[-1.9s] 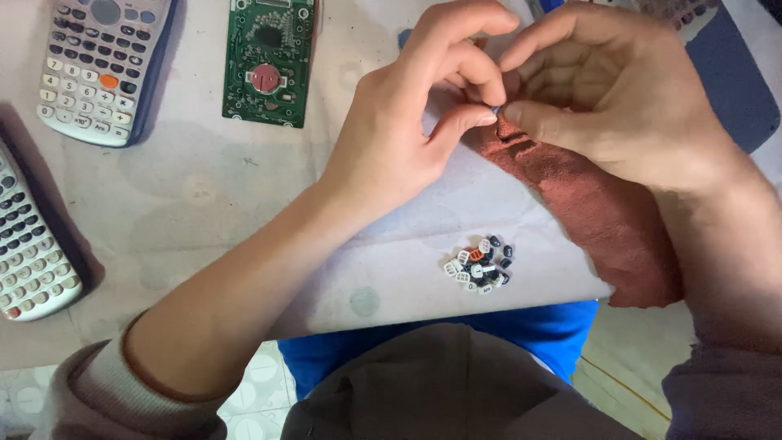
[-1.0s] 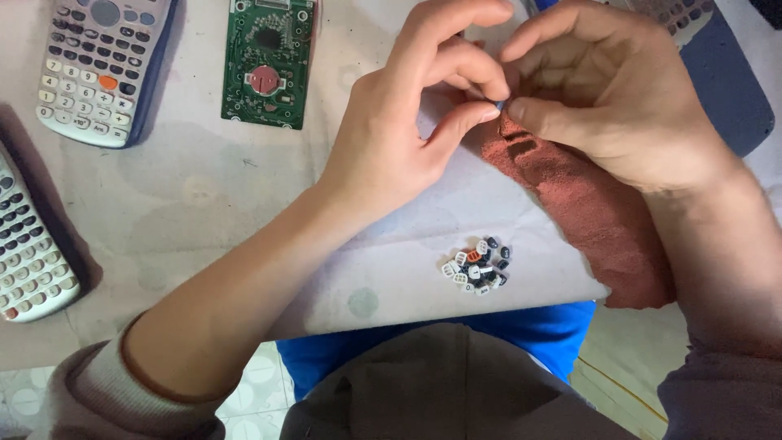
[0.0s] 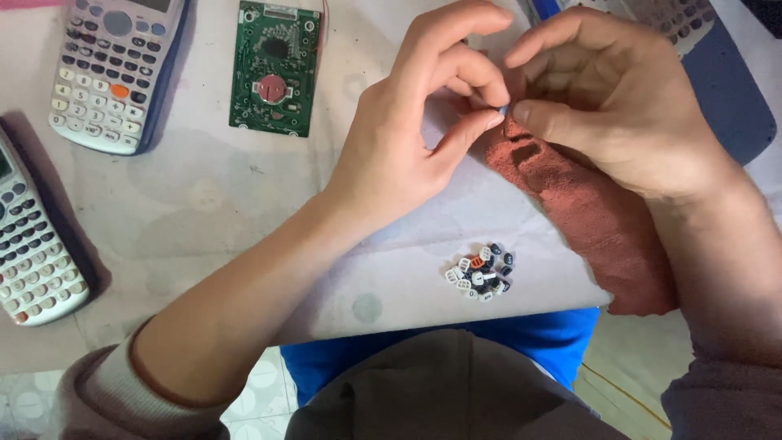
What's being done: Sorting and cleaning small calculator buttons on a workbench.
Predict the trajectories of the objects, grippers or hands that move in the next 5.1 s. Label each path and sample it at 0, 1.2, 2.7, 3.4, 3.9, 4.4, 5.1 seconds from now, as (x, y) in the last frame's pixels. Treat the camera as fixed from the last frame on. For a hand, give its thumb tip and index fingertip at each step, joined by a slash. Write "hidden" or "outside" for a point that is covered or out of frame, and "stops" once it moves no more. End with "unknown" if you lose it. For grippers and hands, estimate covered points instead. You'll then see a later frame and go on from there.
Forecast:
small blue calculator button: (502, 110) (497, 122) (488, 81) (504, 113) (493, 103) stops
left hand: (490, 113)/(496, 25) (483, 118)/(492, 26) (483, 83)/(445, 5) (504, 109)/(484, 26) (486, 110)/(481, 14) (481, 104)/(472, 14) (498, 107)/(464, 13)
right hand: (509, 112)/(509, 65) (498, 130)/(497, 82) (509, 94)/(517, 50) (500, 116)/(505, 80) (500, 114)/(506, 73) (499, 115)/(503, 70) (502, 107)/(512, 61)

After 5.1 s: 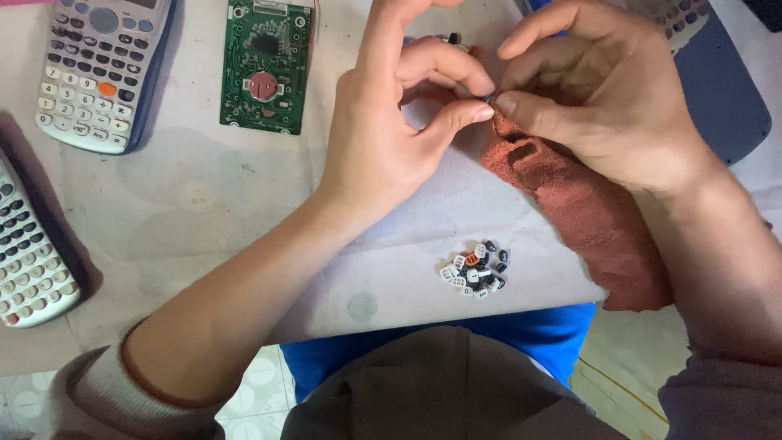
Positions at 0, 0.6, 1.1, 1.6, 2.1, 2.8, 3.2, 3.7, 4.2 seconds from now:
small blue calculator button: (489, 100) (490, 190) (491, 246) hidden hidden hidden hidden hidden hidden
small blue calculator button: hidden hidden hidden hidden (464, 82) (486, 96) (486, 101) (488, 94) (487, 101)
left hand: (490, 103)/(454, 8) (524, 176)/(531, 126) (489, 235)/(523, 240) (414, 80)/(442, 40) (461, 88)/(460, 49) (479, 101)/(477, 15) (476, 106)/outside (482, 97)/(454, 4) (490, 99)/(464, 23)
right hand: (495, 103)/(504, 56) (532, 61)/(526, 70) (529, 53)/(532, 43) (518, 69)/(525, 41) (511, 74)/(515, 45) (491, 104)/(499, 57) (490, 107)/(499, 60) (491, 104)/(501, 57) (486, 101)/(500, 66)

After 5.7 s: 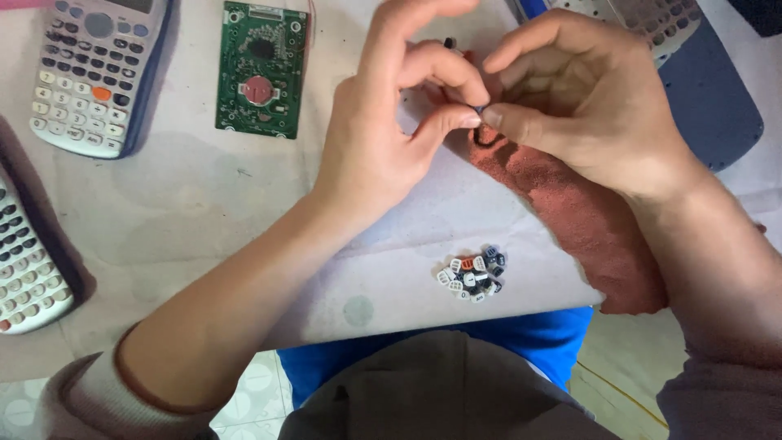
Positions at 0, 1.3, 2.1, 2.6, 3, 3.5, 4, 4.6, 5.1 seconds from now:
small blue calculator button: (479, 110) (480, 110) (497, 123) (488, 232) hidden hidden hidden hidden hidden
left hand: (471, 111)/(461, 9) (470, 109)/(473, 27) (499, 125)/(491, 49) (490, 234)/(510, 237) (514, 222)/(534, 211) (477, 114)/(476, 45) (479, 121)/(478, 49) (485, 95)/(446, 23) (488, 110)/(450, 25)
right hand: (478, 120)/(488, 72) (483, 114)/(494, 67) (506, 76)/(515, 42) (508, 71)/(519, 39) (505, 77)/(513, 48) (484, 114)/(490, 62) (483, 117)/(498, 70) (491, 106)/(498, 53) (485, 111)/(498, 66)

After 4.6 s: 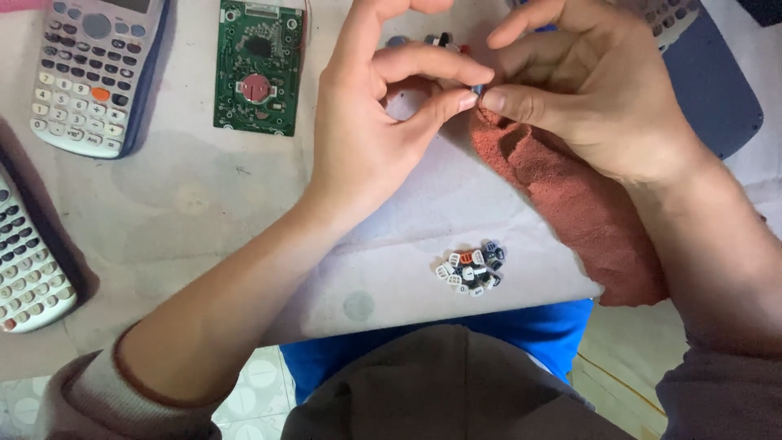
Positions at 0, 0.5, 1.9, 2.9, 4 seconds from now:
left hand: (479, 88)/(439, 16) (483, 103)/(443, 18) (485, 100)/outside (473, 83)/outside (481, 92)/outside
right hand: (486, 99)/(493, 46) (480, 104)/(493, 58) (484, 105)/(492, 55) (498, 80)/(506, 32) (480, 91)/(502, 57)

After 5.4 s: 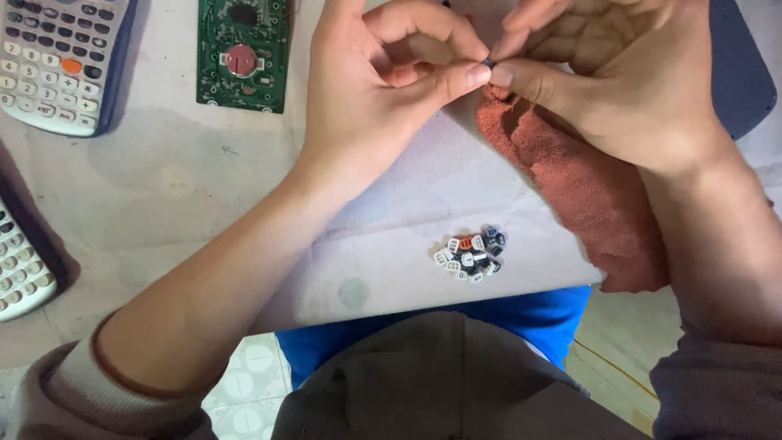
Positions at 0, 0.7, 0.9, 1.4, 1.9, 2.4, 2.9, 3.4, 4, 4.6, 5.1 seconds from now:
small blue calculator button: (487, 64) (479, 72) (482, 77) (484, 73) (490, 71) (486, 68) (493, 86) (490, 156) (487, 226) stops
left hand: (492, 68)/outside (489, 75)/(433, 24) (491, 73)/(439, 29) (484, 68)/(440, 25) (491, 63)/outside (488, 68)/outside (497, 74)/outside (509, 173)/(524, 157) (440, 40)/(454, 5) (428, 45)/outside (466, 79)/outside
right hand: (482, 73)/(510, 39) (494, 72)/(498, 22) (492, 78)/(497, 24) (487, 84)/(481, 54) (506, 68)/(466, 34) (505, 86)/(505, 29) (495, 91)/(511, 29) (536, 22)/(542, 24) (501, 56)/(507, 17) (493, 71)/(501, 22) (495, 80)/(502, 25)

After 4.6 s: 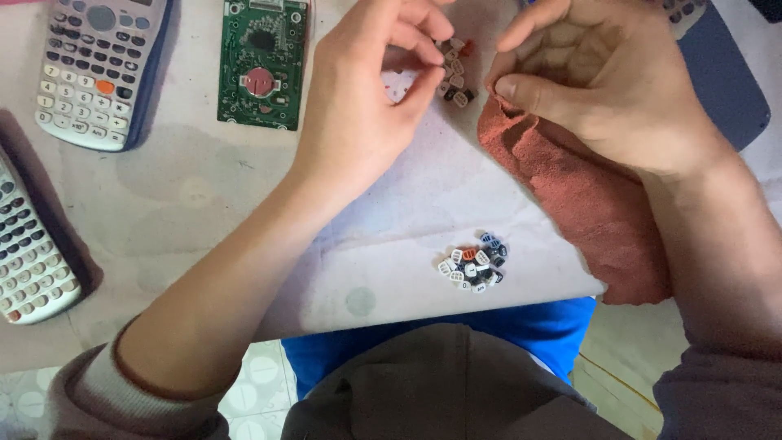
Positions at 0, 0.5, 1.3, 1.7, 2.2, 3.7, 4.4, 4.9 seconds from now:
red-orange cloth: (582, 196) (582, 199) (587, 204) (583, 203) (585, 201) (592, 209) (591, 208) (591, 192)
small black calculator button: hidden (478, 97) (492, 119) (492, 112) (491, 106) (487, 136) (490, 124) (500, 231)
left hand: (432, 70)/(437, 26) (467, 101)/(491, 33) (483, 108)/(496, 37) (485, 107)/(482, 17) (487, 98)/(451, 5) (513, 157)/(499, 39) (514, 133)/(492, 29) (499, 229)/(537, 239)
right hand: (493, 93)/(499, 50) (495, 102)/(500, 52) (493, 125)/(493, 70) (492, 122)/(492, 44) (502, 109)/(502, 49) (493, 138)/(480, 81) (499, 130)/(492, 66) (537, 59)/(540, 65)

